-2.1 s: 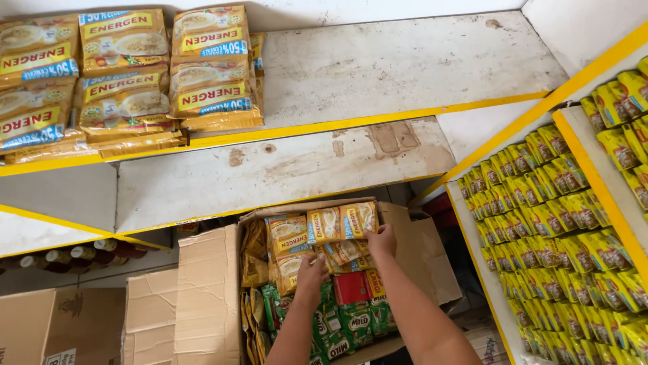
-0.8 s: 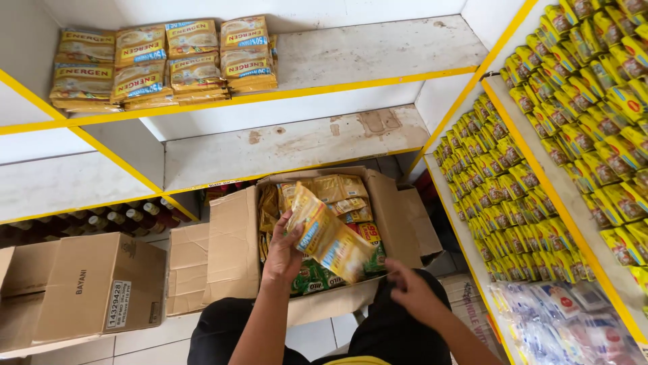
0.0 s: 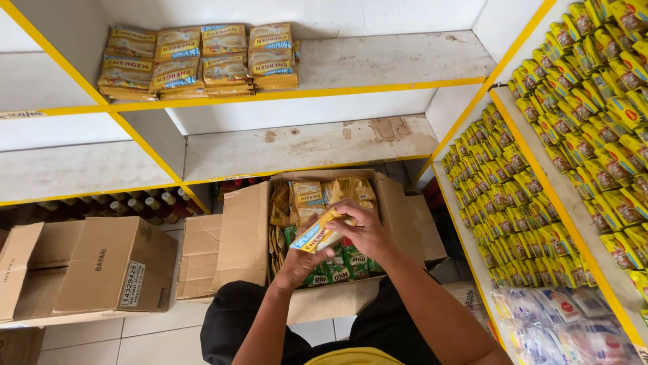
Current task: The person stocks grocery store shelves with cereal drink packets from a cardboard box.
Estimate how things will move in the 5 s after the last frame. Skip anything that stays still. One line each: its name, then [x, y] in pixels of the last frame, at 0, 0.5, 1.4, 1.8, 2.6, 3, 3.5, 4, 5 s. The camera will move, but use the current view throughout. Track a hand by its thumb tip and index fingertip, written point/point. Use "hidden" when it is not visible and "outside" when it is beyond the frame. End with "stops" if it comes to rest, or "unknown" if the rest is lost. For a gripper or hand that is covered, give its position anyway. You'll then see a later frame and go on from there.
yellow Energen sachet strip: [319, 233] [317, 240] [329, 301] [316, 287] [324, 249] [314, 253] [336, 281] [323, 272] [321, 166]
left hand: [332, 252]/[316, 221] [287, 222]/[313, 214] [308, 268]/[321, 271] [307, 282]/[305, 251] [316, 252]/[309, 232] [301, 240]/[300, 226] [328, 272]/[327, 250] [316, 265]/[308, 241] [319, 174]/[288, 137]
right hand: [330, 226]/[332, 218] [371, 237]/[359, 232] [346, 293]/[349, 254] [353, 266]/[352, 241] [339, 243]/[340, 234] [374, 279]/[374, 318] [355, 252]/[366, 219] [358, 229]/[337, 218] [335, 185]/[345, 159]

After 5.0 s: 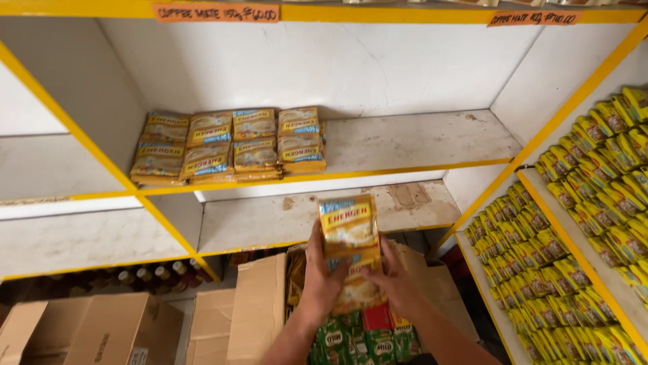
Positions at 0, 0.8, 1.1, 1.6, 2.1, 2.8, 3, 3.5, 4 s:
yellow Energen sachet strip: [351, 251] [347, 131] [343, 128] [342, 135] stops
yellow Energen sachet strip: [339, 290] [339, 290] [339, 290] [339, 290] [334, 290] [327, 279] [330, 268] [348, 349] [351, 339]
left hand: [348, 261]/[316, 220] [343, 166]/[344, 146] [335, 168]/[338, 147] [338, 212]/[334, 203] [339, 363]/[337, 363] [305, 311]/[310, 315] [291, 285]/[324, 294] [326, 308]/[327, 295] [327, 322]/[317, 330]
right hand: [364, 271]/[372, 238] [355, 140]/[357, 126] [345, 145]/[350, 133] [345, 203]/[347, 195] [351, 302]/[359, 304] [345, 265]/[345, 266] [359, 257]/[357, 257] outside [377, 343]/[376, 338]

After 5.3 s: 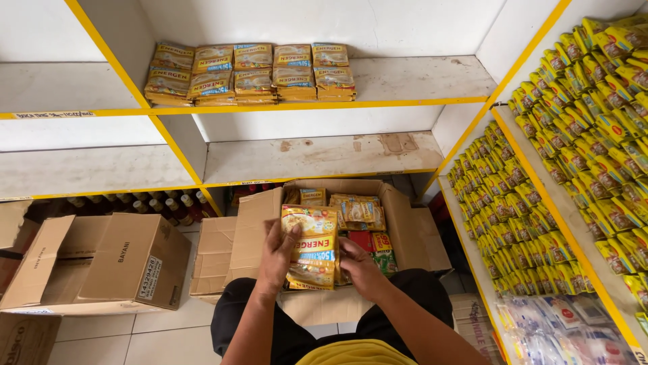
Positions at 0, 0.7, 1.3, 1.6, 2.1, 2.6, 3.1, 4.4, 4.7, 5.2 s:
yellow Energen sachet strip: [310, 246] [302, 304] [306, 258] [304, 248] [298, 245] [302, 243] [265, 201] [177, 54] [173, 53] [174, 65]
left hand: [299, 227]/[301, 224] [294, 268]/[313, 264] [287, 227]/[293, 220] [290, 224]/[265, 216] [282, 231]/[279, 214] [284, 233]/[274, 209] [245, 188]/[235, 171] [188, 80]/[166, 63] [184, 88]/[173, 67] [185, 95]/[169, 76]
right hand: [336, 260]/[328, 239] [343, 275]/[350, 245] [331, 246]/[322, 238] [335, 233]/[322, 238] [356, 260]/[351, 296] [336, 223]/[315, 219] [279, 189]/[282, 169] [188, 48]/[193, 36] [192, 68]/[196, 59] [192, 85]/[193, 69]

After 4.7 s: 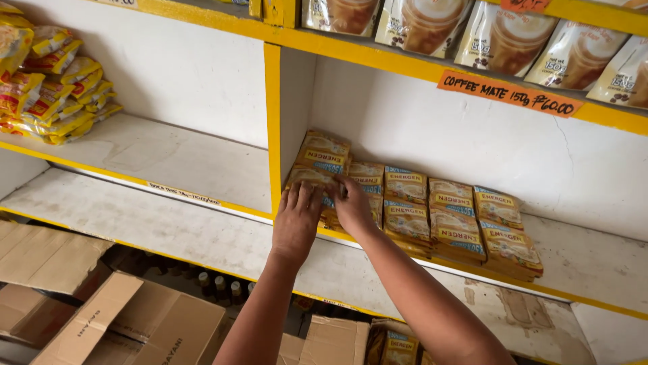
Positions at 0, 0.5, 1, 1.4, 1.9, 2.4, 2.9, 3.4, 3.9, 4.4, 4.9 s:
yellow Energen sachet strip: outside outside outside outside outside outside outside [420, 356] [387, 275] [372, 210] [357, 181]
left hand: [319, 210]/[318, 186] [317, 218]/[309, 194] outside outside outside outside outside outside/[400, 337] [375, 273]/[377, 256] [359, 221]/[357, 205] [342, 212]/[333, 202]
right hand: [330, 185]/[335, 175] [326, 205]/[334, 190] outside outside outside outside outside [440, 364]/[440, 352] [402, 268]/[416, 240] [409, 212]/[413, 192] [378, 175]/[371, 167]

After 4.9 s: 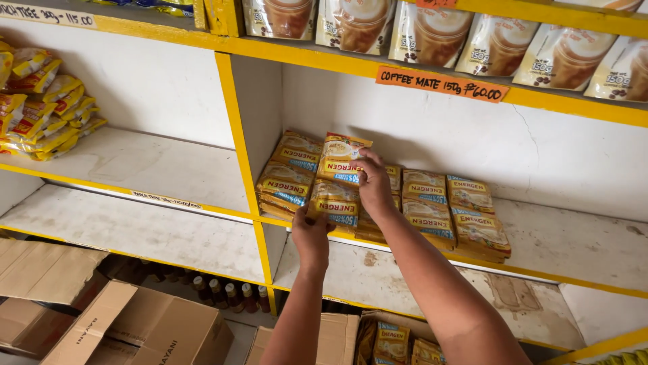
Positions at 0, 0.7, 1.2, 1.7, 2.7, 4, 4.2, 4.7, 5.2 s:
yellow Energen sachet strip: [339, 179] [340, 187] [332, 196] stops
left hand: [326, 212]/[316, 203] [323, 209]/[318, 219] [327, 248]/[326, 256] outside outside outside outside outside outside
right hand: [359, 172]/[351, 164] [341, 214]/[351, 200] [355, 268]/[358, 241] outside outside outside outside outside outside

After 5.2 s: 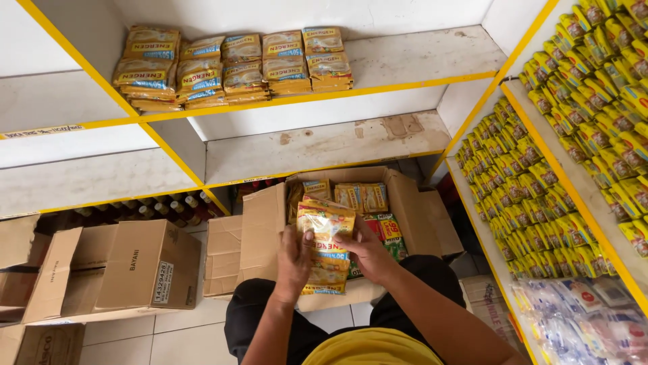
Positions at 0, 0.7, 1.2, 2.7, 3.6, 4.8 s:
yellow Energen sachet strip: [324, 243] [316, 255] [296, 247] [312, 223] [264, 94] [243, 45]
left hand: [310, 233]/[303, 225] [296, 239]/[296, 216] [273, 232]/[270, 211] [300, 213]/[305, 208] [249, 90]/[230, 74] [238, 74]/[232, 63]
right hand: [340, 232]/[336, 213] [329, 262]/[327, 233] [321, 245]/[312, 235] [342, 199]/[320, 200] [278, 93]/[284, 72] [255, 66]/[259, 51]

